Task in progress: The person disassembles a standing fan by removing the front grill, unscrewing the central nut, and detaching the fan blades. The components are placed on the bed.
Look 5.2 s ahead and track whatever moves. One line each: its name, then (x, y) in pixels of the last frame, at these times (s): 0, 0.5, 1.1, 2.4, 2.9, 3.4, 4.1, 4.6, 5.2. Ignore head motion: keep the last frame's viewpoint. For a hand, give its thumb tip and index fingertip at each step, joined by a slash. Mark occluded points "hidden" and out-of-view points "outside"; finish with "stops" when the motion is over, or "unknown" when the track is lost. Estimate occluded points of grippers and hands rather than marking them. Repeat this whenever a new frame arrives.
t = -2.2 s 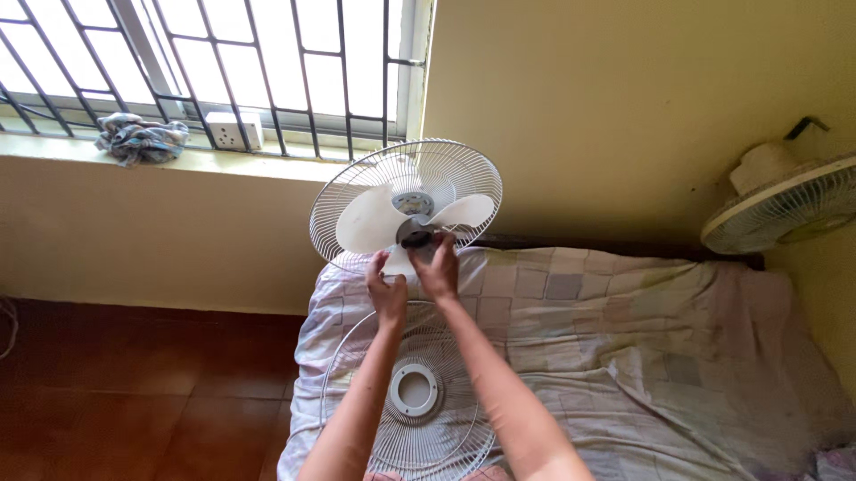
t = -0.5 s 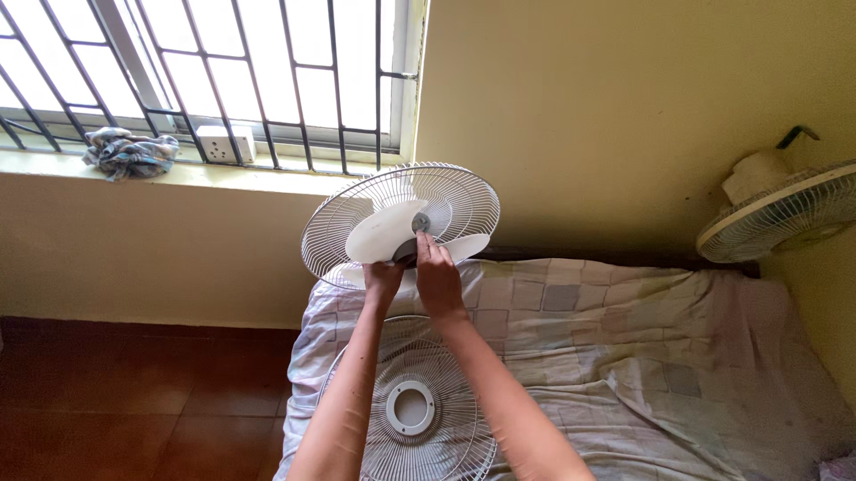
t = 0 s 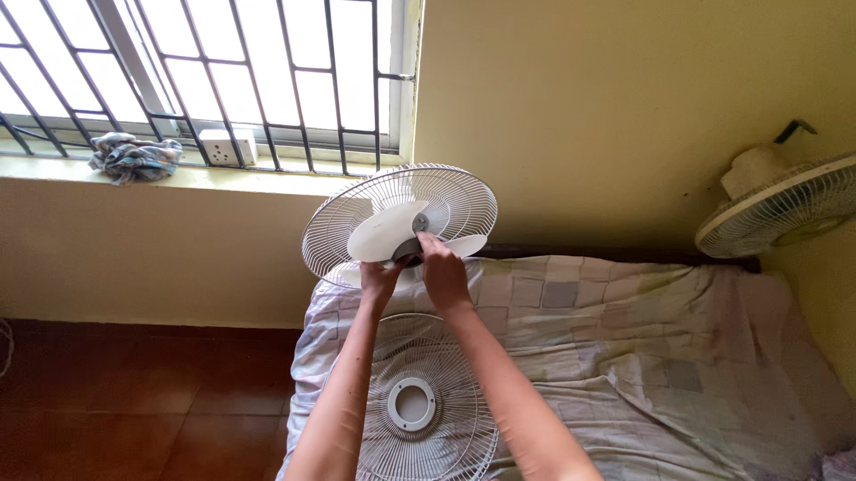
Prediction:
white three-blade fan propeller: (411, 249) (400, 252) (410, 254) (408, 248) (413, 244) (433, 280) (413, 309) (424, 349) (458, 390)
left hand: (408, 258)/(395, 243) (405, 261)/(397, 247) (405, 260)/(392, 249) (394, 176)/(400, 180) (390, 174)/(394, 177) (385, 167)/(389, 169) (370, 170)/(366, 167) (373, 162)/(372, 168) (377, 161)/(375, 162)
right hand: (429, 251)/(422, 232) (415, 251)/(413, 234) (427, 257)/(424, 238) (419, 251)/(405, 239) (399, 249)/(402, 232) (394, 256)/(397, 253) (418, 335)/(409, 311) (433, 362)/(437, 356) (457, 402)/(471, 408)

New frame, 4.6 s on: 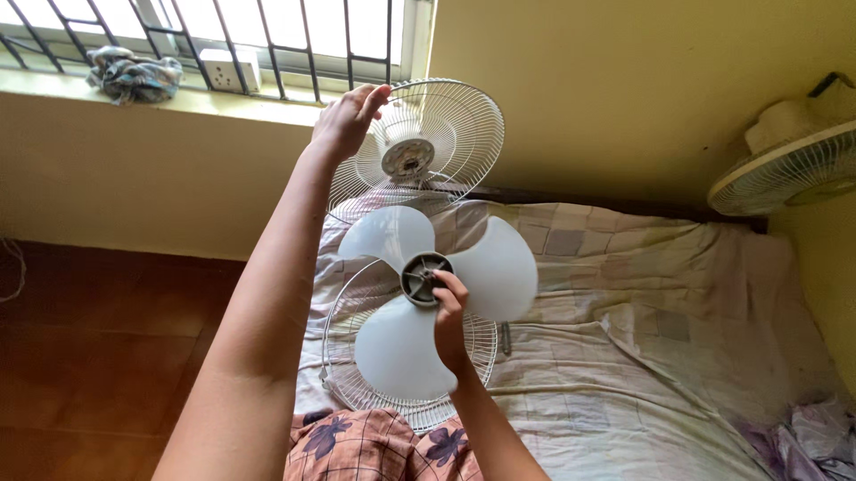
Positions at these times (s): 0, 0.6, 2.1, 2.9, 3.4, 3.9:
white three-blade fan propeller: (427, 279) (459, 313) (416, 308) stops
left hand: (385, 87)/(383, 98) (389, 86)/(386, 91) (391, 88)/(384, 91) (404, 84)/(386, 105) stops
right hand: (434, 295)/(438, 289) (456, 327)/(469, 332) (409, 196)/(431, 179) (392, 165)/(438, 156) (392, 172)/(428, 145) (393, 170)/(425, 145)

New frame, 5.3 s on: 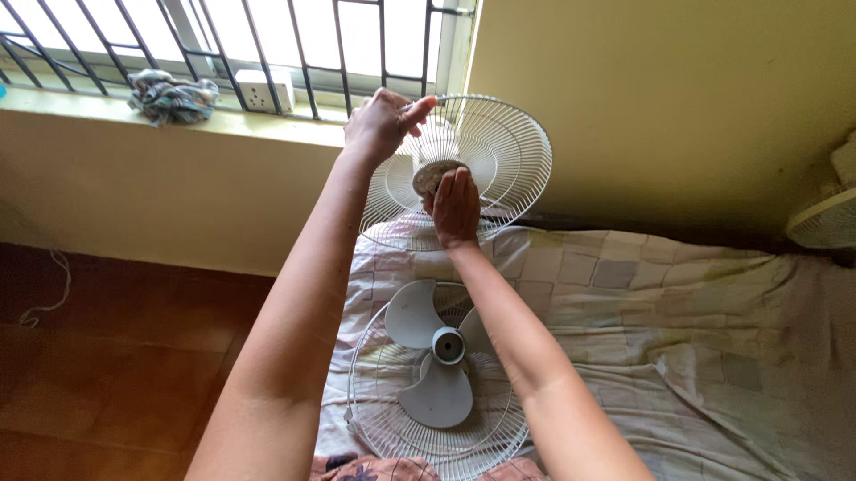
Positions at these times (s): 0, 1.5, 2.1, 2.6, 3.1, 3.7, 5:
right hand: (430, 192)/(452, 170) (424, 211)/(464, 176) (421, 190)/(443, 171) (424, 194)/(461, 178) (440, 177)/(458, 187) (422, 186)/(433, 177) (423, 184)/(463, 171)

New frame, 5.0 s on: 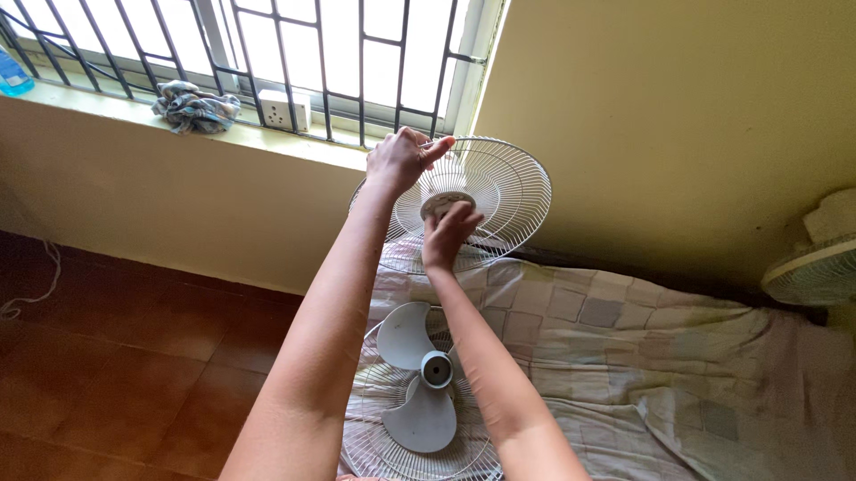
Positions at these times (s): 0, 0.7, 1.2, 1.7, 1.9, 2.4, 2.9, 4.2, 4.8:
left hand: (458, 145)/(428, 169) (456, 147)/(426, 170) (452, 147)/(422, 170) (453, 143)/(427, 164) (449, 141)/(421, 157) (451, 141)/(436, 132) (459, 135)/(439, 168) (457, 139)/(442, 167) (456, 146)/(441, 161)
right hand: (434, 211)/(474, 203) (460, 207)/(451, 207) (444, 207)/(468, 221) (446, 275)/(471, 267) (471, 417)/(510, 389) (484, 443)/(504, 412) (445, 226)/(456, 227) (443, 219)/(468, 216) (458, 213)/(429, 213)

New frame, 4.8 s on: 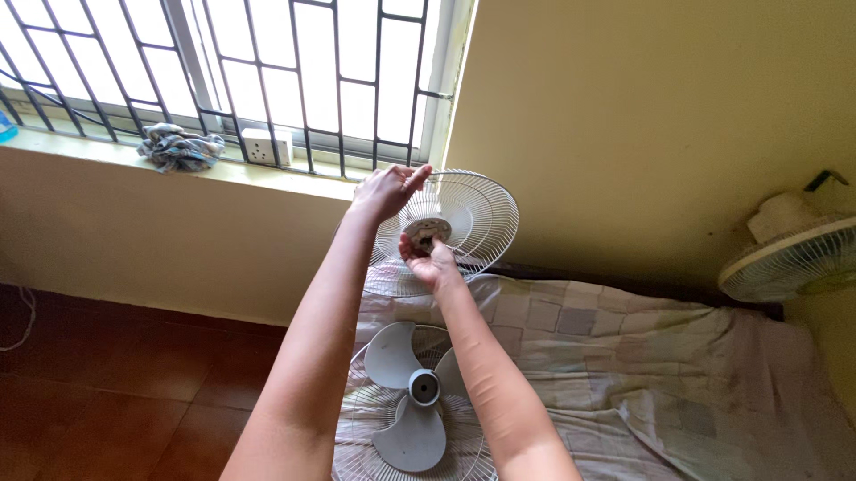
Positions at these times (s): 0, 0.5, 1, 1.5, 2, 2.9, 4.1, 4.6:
right hand: (438, 231)/(411, 233) (443, 226)/(429, 228) (411, 242)/(438, 224) (447, 235)/(423, 231) (412, 242)/(428, 234) (436, 229)/(423, 230) (420, 229)/(438, 233) (437, 237)/(440, 244)

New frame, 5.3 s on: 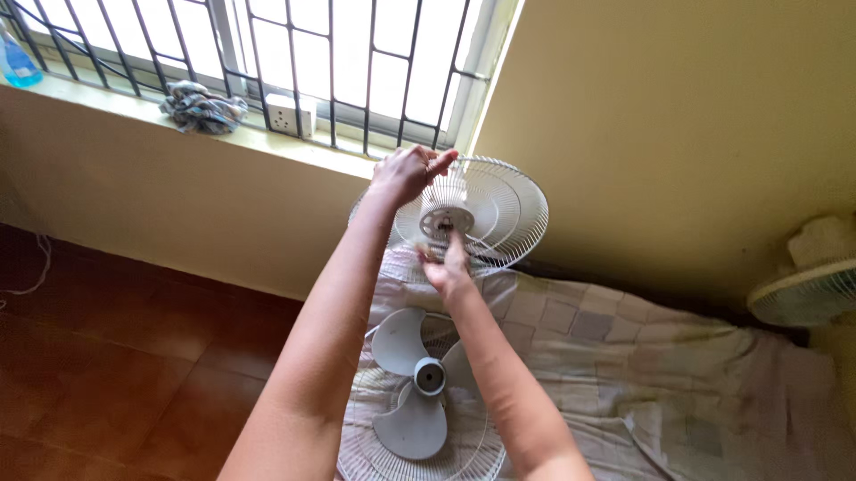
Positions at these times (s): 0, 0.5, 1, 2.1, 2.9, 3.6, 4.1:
white wire rear fan grill with slotted hub: (447, 220) (449, 220) (448, 220) (431, 281) (449, 378) (438, 384) (448, 402)
small white plastic lock nut: (436, 249) hidden hidden (304, 346) stops
left hand: (459, 159)/(440, 178) (459, 153)/(440, 176) (458, 156)/(441, 177) (347, 259)/(354, 256) (375, 419)/(345, 390) (373, 444)/(340, 402) (381, 468)/(373, 421)
right hand: (455, 229)/(447, 242) (436, 303)/(435, 308) (314, 361)/(304, 347) (540, 259)/(540, 255) (544, 353)/(538, 357) (463, 412)/(487, 368) outside

